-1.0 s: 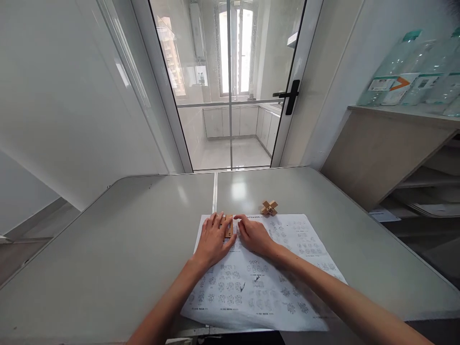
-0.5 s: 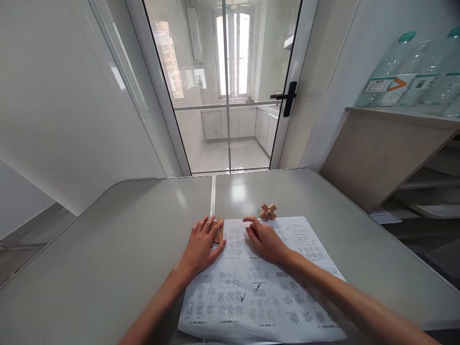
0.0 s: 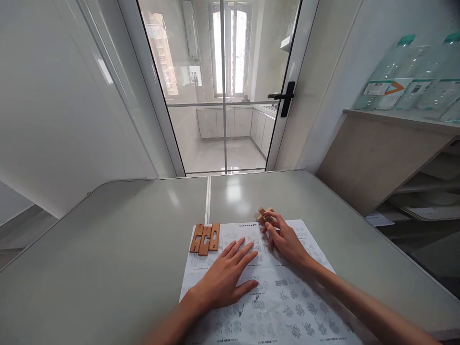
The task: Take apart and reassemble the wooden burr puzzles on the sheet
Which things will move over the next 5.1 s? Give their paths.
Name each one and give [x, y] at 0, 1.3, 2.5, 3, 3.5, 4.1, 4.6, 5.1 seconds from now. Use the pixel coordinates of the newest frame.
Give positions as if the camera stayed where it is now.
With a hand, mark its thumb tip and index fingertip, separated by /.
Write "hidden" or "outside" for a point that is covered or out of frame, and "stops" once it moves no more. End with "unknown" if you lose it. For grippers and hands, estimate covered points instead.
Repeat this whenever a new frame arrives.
light wooden burr piece marked 3: [266, 216] [238, 240] [239, 242] [238, 243] [239, 243] [237, 243] stops
left hand: [257, 287]/[263, 255] [245, 248]/[239, 230] [244, 247]/[241, 234] [246, 256]/[237, 230] [244, 247]/[243, 241] [238, 237]/[245, 237] [245, 252]/[243, 234] [236, 231]/[246, 238]
right hand: [266, 222]/[263, 216] [244, 238]/[245, 242] [248, 247]/[241, 237] [246, 245]/[241, 250] [247, 246]/[242, 246] [247, 247]/[243, 240] stops

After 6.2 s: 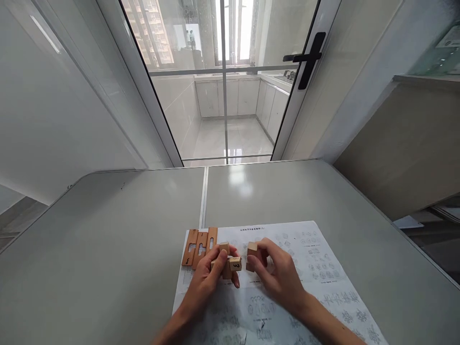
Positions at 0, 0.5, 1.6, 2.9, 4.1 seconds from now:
light wooden burr piece marked 3: [231, 264] [235, 271] [234, 267] [241, 273] [254, 252]
light wooden notched burr piece: [224, 254] [231, 257] [229, 257] [237, 263] [245, 269]
left hand: [228, 249]/[239, 252] [236, 258]/[241, 262] [230, 255]/[238, 250] [236, 268]/[247, 262] [236, 263]/[234, 254]
right hand: [252, 256]/[254, 260] [244, 259]/[256, 269] [243, 276]/[247, 277] [246, 280]/[243, 283] [263, 238]/[257, 248]

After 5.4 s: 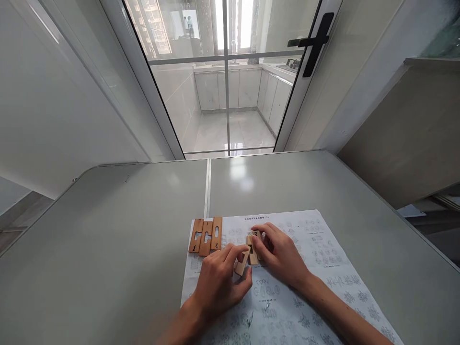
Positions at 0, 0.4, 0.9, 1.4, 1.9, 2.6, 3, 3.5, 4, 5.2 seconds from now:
light wooden burr piece marked 3: [257, 242] [256, 241] [256, 242] [255, 256] [253, 258] [237, 238] [241, 241] [242, 238] [239, 233] [239, 233]
light wooden notched burr piece: [242, 263] [241, 253] [244, 258] [240, 263] [238, 265] [226, 248] [229, 248] [228, 245] [226, 236] [226, 236]
light wooden notched burr piece: [252, 251] [251, 250] [252, 252] [247, 258] [245, 260] [231, 243] [235, 244] [235, 240] [233, 233] [233, 233]
left hand: [244, 267]/[249, 253] [242, 257]/[244, 246] [249, 271]/[250, 244] [252, 275]/[249, 239] [250, 273]/[249, 242] [237, 251]/[230, 230] [239, 253]/[238, 231] [237, 250]/[235, 230] [236, 252]/[236, 246] [244, 265]/[244, 277]
right hand: [254, 237]/[250, 233] [255, 238]/[250, 234] [255, 238]/[250, 234] [256, 243]/[244, 241] [257, 243]/[246, 239] [256, 243]/[247, 238] [255, 246]/[246, 239] [254, 248]/[246, 243] [255, 251]/[244, 245] [254, 256]/[248, 261]

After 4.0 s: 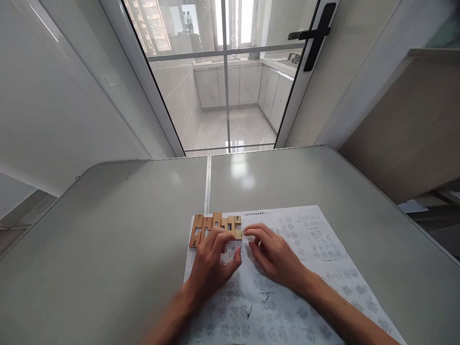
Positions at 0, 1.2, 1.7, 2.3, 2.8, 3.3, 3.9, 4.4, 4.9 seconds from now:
left hand: [235, 246]/[235, 241] [243, 258]/[243, 270] [242, 258]/[242, 271] [243, 259]/[243, 270] [243, 258]/[242, 271] [243, 258]/[242, 271] [243, 258]/[242, 271] [242, 257]/[245, 265] [230, 241]/[234, 242]
right hand: [253, 245]/[243, 239] [252, 250]/[247, 255] stops

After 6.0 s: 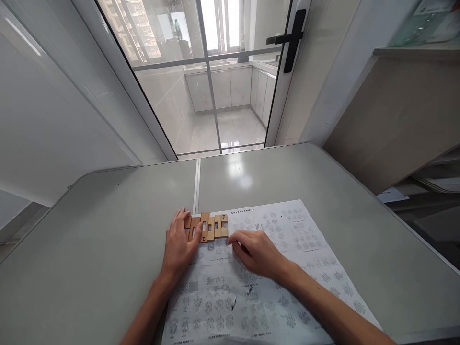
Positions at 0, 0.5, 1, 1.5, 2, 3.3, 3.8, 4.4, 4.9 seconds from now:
dark wooden puzzle slat with C-shaped notch: [188, 225] hidden hidden hidden hidden [243, 267] [244, 267] [242, 266] [247, 255]
dark wooden puzzle slat with cross-shaped notch: [195, 227] [192, 240] [201, 289] [249, 288] [251, 272] [256, 275] stops
dark wooden puzzle slat with oval slot: [204, 227] [200, 242] [210, 291] [253, 299] [256, 292] [269, 289] [271, 291] [272, 289] [276, 246]
left hand: [199, 224]/[192, 213] [195, 240]/[187, 219] [203, 285]/[197, 255] [244, 287]/[241, 255] [249, 280]/[249, 246] [238, 280]/[239, 261] [242, 274]/[238, 271] [237, 273]/[237, 280] [241, 258]/[245, 264]
right hand: [237, 243]/[229, 247] [238, 243]/[230, 247] [239, 244]/[231, 248] [251, 236]/[245, 239] [270, 252]/[264, 254] [273, 272]/[267, 264] [274, 303]/[271, 279] [276, 293]/[284, 291] [276, 254]/[268, 248]

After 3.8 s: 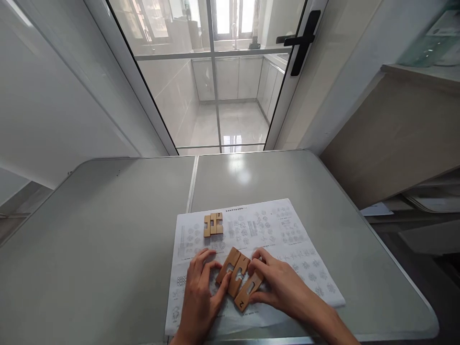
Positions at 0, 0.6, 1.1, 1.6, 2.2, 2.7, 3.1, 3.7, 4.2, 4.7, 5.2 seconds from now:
dark wooden puzzle slat with C-shaped notch: [228, 265] [226, 265] [232, 257] [238, 264] [231, 261] [232, 261] [232, 262] [237, 258] [228, 262] stops
dark wooden puzzle slat with oval slot: [249, 289] [249, 288] [258, 252] [254, 254] [244, 249] [243, 249] [241, 252] [226, 260] [227, 252] [225, 255] [224, 257]
left hand: [226, 272]/[223, 269] [221, 272]/[220, 277] [225, 260]/[229, 264] [234, 268]/[237, 271] [225, 265]/[229, 270] [225, 267]/[229, 271] [225, 265]/[230, 271] [227, 266]/[232, 273] [225, 267]/[227, 278] [225, 267]/[228, 277] [229, 268]/[233, 280]
right hand: [251, 299]/[250, 279] [253, 291]/[259, 291] [257, 259]/[251, 252] [253, 263]/[250, 254] [248, 262]/[244, 244] [249, 266]/[243, 242] [247, 269]/[240, 245] [239, 277]/[227, 252] [239, 268]/[228, 244] [238, 269]/[223, 250] [237, 267]/[223, 254]

